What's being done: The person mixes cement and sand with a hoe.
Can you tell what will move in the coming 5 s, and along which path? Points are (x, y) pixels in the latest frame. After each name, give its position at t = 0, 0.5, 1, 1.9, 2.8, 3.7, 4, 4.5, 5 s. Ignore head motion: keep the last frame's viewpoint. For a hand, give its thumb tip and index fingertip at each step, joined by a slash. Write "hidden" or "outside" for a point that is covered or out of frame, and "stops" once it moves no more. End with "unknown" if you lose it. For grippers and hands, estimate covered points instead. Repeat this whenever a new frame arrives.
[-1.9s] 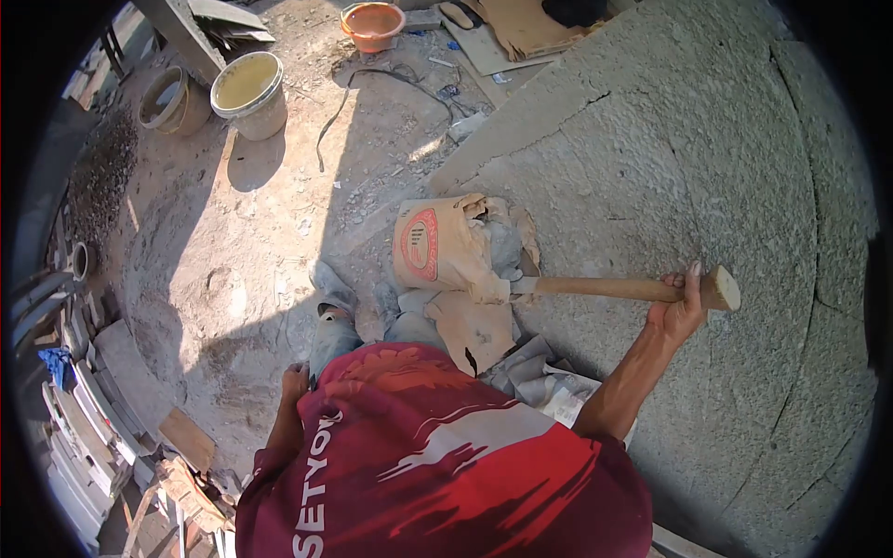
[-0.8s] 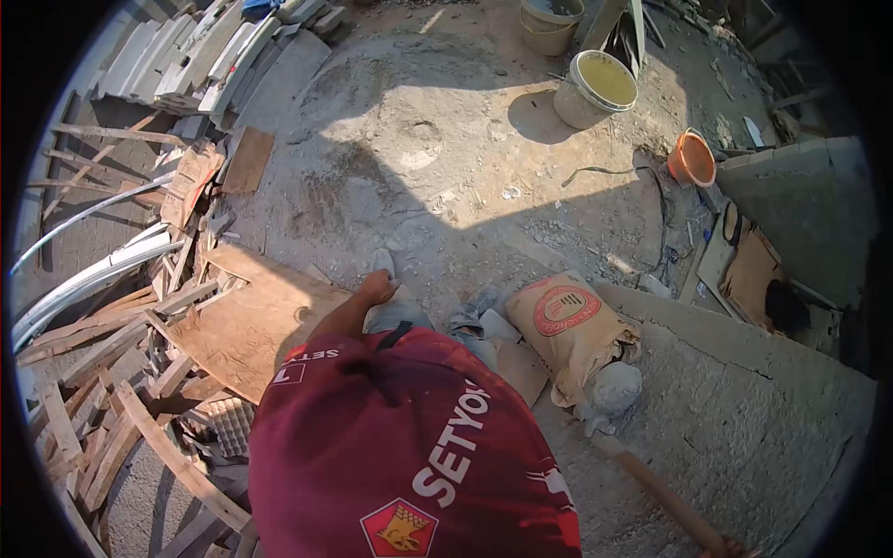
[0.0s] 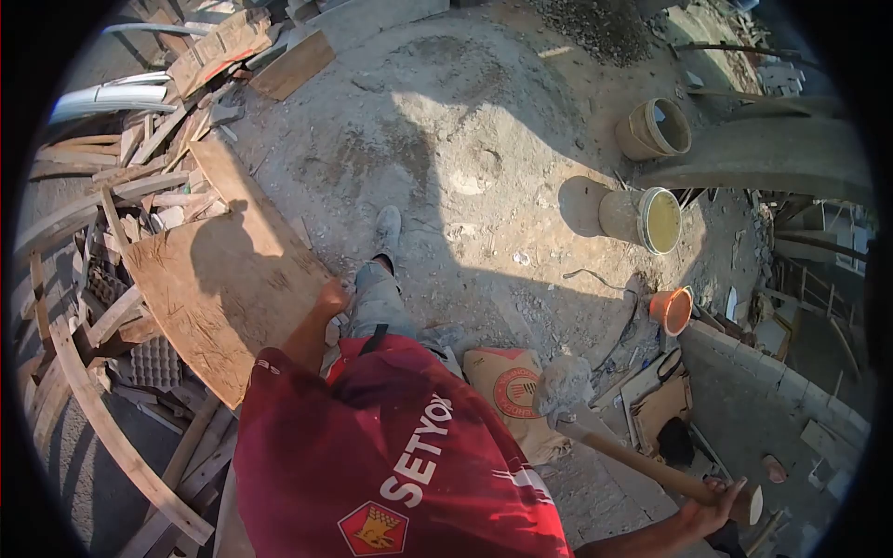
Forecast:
wooden-handled hoe: (628, 456) (495, 70) (353, 50) (382, 61) (370, 127) (373, 142) (408, 148) (416, 150) (408, 201)
left hand: (352, 290)/(346, 286) (301, 204)/(297, 203) (337, 87)/(321, 86) (396, 157)/(387, 162) (388, 214)/(378, 215) (400, 228)/(392, 228) (409, 258)/(401, 257) (425, 250)/(418, 248) (412, 305)/(406, 301)
right hand: (738, 482)/(739, 478) (550, 41)/(563, 35) (349, 105)/(340, 94) (361, 76)/(370, 76) (361, 135)/(368, 136) (366, 155)/(375, 158) (378, 150)/(389, 154) (401, 155)/(410, 161) (397, 202)/(403, 205)

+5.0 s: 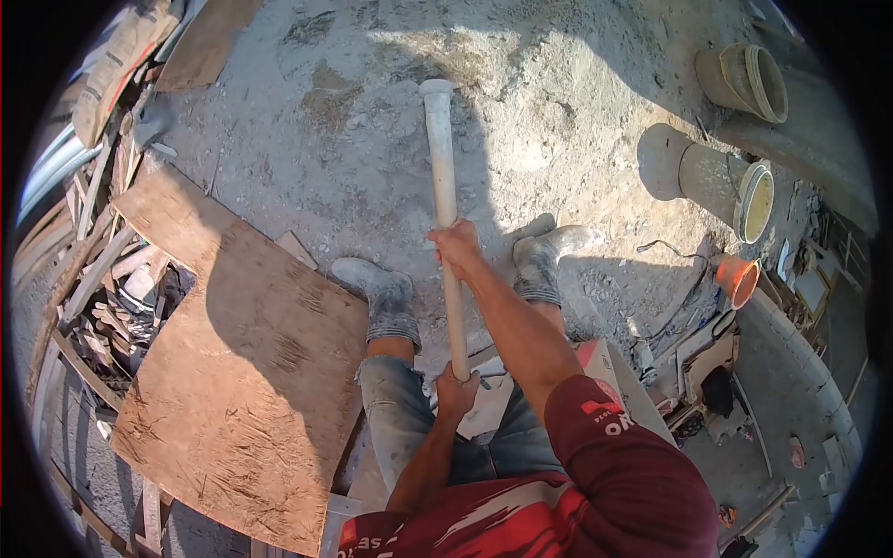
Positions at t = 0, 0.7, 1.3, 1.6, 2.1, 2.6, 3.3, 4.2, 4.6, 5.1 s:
wooden-handled hoe: (446, 216) (554, 247) (438, 221) (506, 197) (463, 228) (444, 195) (423, 207) (446, 182) (411, 122) (349, 169)
left hand: (478, 376)/(468, 370) (452, 285)/(455, 269) (315, 394)/(296, 376) (400, 375)/(384, 366) (469, 392)/(457, 386) (494, 350)/(485, 345) (512, 355)/(505, 357) (321, 291)/(312, 276) (375, 340)/(356, 333) (456, 314)/(448, 310)
right hand: (429, 229)/(440, 230) (572, 217)/(573, 221) (421, 201)/(434, 208) (451, 195)/(470, 204) (433, 254)/(448, 251) (428, 204)/(439, 200) (412, 224)/(426, 217) (466, 149)/(466, 155) (344, 140)/(366, 139) (340, 186)/(352, 180)

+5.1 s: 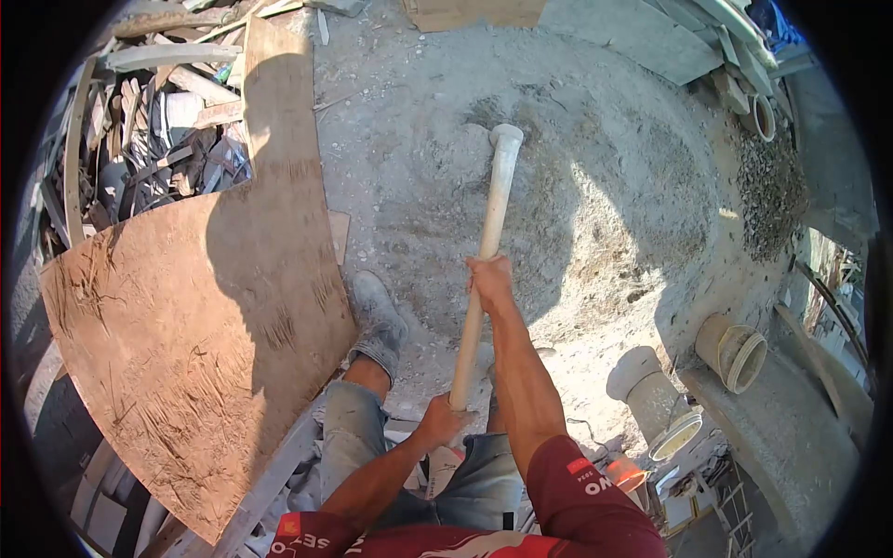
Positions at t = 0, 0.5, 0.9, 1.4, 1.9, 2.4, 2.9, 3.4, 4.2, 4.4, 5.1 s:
wooden-handled hoe: (487, 254) (612, 191) (532, 222) (612, 317) (541, 298) (522, 305) (565, 361) (547, 349) (556, 527) (518, 556) outside
left hand: (479, 416)/(469, 407) (518, 313)/(506, 297) (501, 379)/(492, 375) (492, 425)/(484, 412) (475, 444)/(463, 432) (490, 455)/(482, 453) (482, 490)/(473, 485) (478, 475)/(465, 467) (406, 539)/(407, 529) outside outside
right hand: (469, 258)/(479, 262) (607, 153)/(612, 165) (514, 223)/(522, 229) (591, 305)/(596, 313) (519, 298)/(522, 303) (508, 314)/(512, 320) (547, 384)/(552, 383) (529, 360)/(530, 363) (585, 528)/(571, 520) outside/(530, 551) outside

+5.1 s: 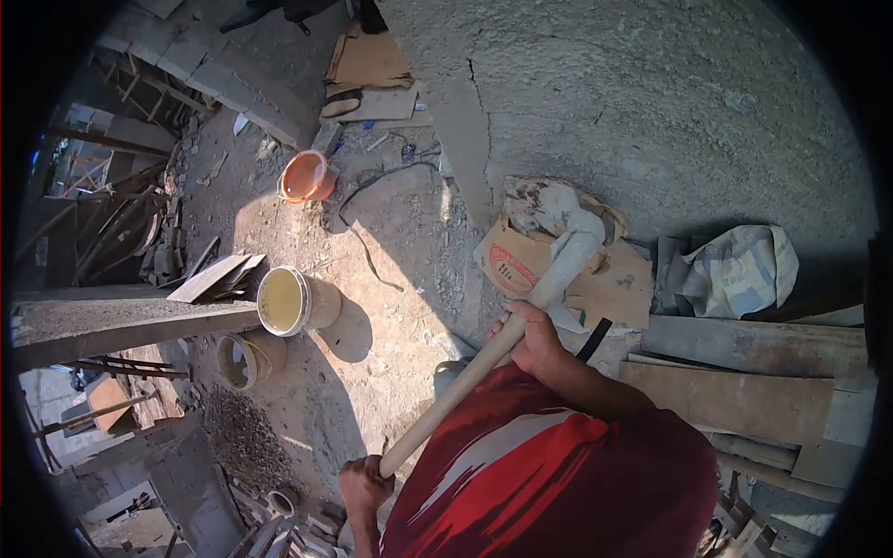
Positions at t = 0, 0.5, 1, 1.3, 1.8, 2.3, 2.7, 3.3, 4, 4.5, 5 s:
wooden-handled hoe: (505, 339) (489, 291) (485, 246) (486, 249) (476, 226) (509, 249) (493, 242) (479, 236) (482, 229) (539, 172) (604, 212)
left hand: (386, 470)/(381, 467) (366, 337)/(364, 329) (347, 276)/(348, 264) (342, 260)/(348, 249) (342, 234)/(342, 222) (390, 277)/(390, 270) (375, 253)/(375, 247) (357, 245)/(356, 241) (400, 244)/(402, 221) (336, 248)/(324, 239) (538, 493)/(527, 497)
right hand: (509, 302)/(508, 303) (535, 256)/(535, 258) (518, 228)/(517, 235) (529, 228)/(524, 237) (508, 214)/(506, 224) (531, 228)/(531, 245) (520, 229)/(526, 250) (506, 235)/(512, 251) (499, 223)/(525, 228) (512, 168)/(518, 164) (615, 145)/(618, 146)

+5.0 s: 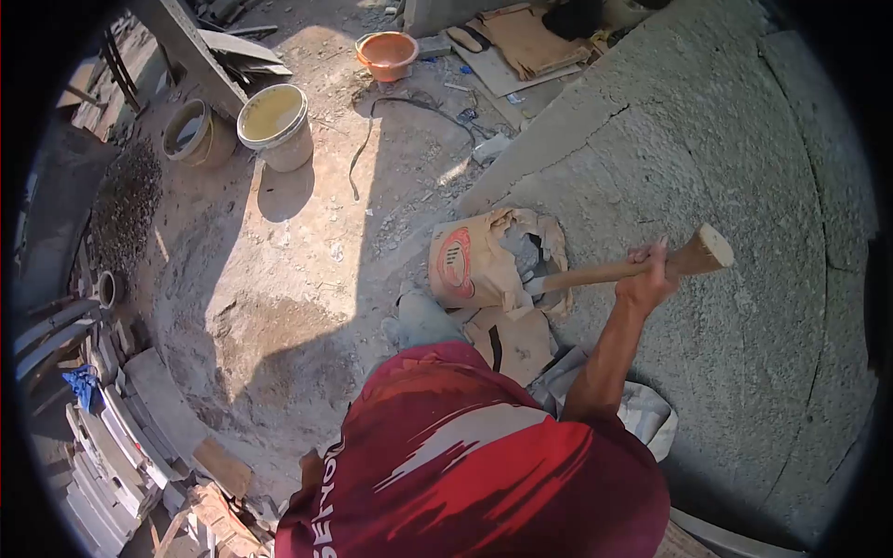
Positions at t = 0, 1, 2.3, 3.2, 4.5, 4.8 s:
wooden-handled hoe: (607, 272) (649, 285) (204, 453) (210, 411) (439, 342) (476, 336)
left hand: (327, 459)/(316, 455) (355, 418)/(352, 423) (233, 465)/(231, 472) (282, 406)/(280, 410) (335, 442)/(328, 435) (323, 382)/(322, 378)
right hand: (658, 240)/(656, 244) (763, 250)/(758, 246) (234, 451)/(227, 456) (220, 433)/(220, 424) (440, 317)/(438, 320) (505, 310)/(501, 313)

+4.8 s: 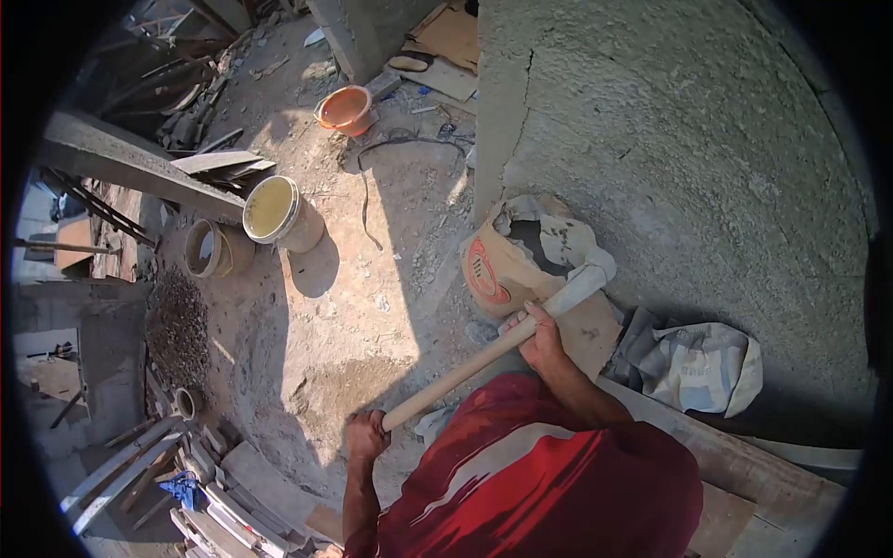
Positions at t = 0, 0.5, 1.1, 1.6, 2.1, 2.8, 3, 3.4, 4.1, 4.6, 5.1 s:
wooden-handled hoe: (509, 339) (467, 329) (461, 275) (472, 263) (463, 244) (467, 234) (466, 232) (466, 220) (528, 199) (592, 179) (596, 237)
left hand: (384, 425)/(382, 422) (372, 381)/(370, 376) (349, 292)/(350, 285) (361, 267)/(364, 255) (359, 227)/(361, 222) (357, 201)/(355, 193) (353, 199)/(349, 183) (366, 191)/(362, 173) (462, 13)/(476, 4) (129, 490)/(112, 400) (314, 376)/(315, 362)
right hand: (528, 303)/(526, 308) (517, 279)/(514, 284) (509, 256)/(511, 263) (509, 249)/(508, 261) (509, 240)/(509, 259) (504, 241)/(502, 257) (499, 240)/(496, 255) (503, 233)/(497, 239) (483, 198)/(495, 198) (560, 179)/(570, 188) (645, 179)/(650, 191)

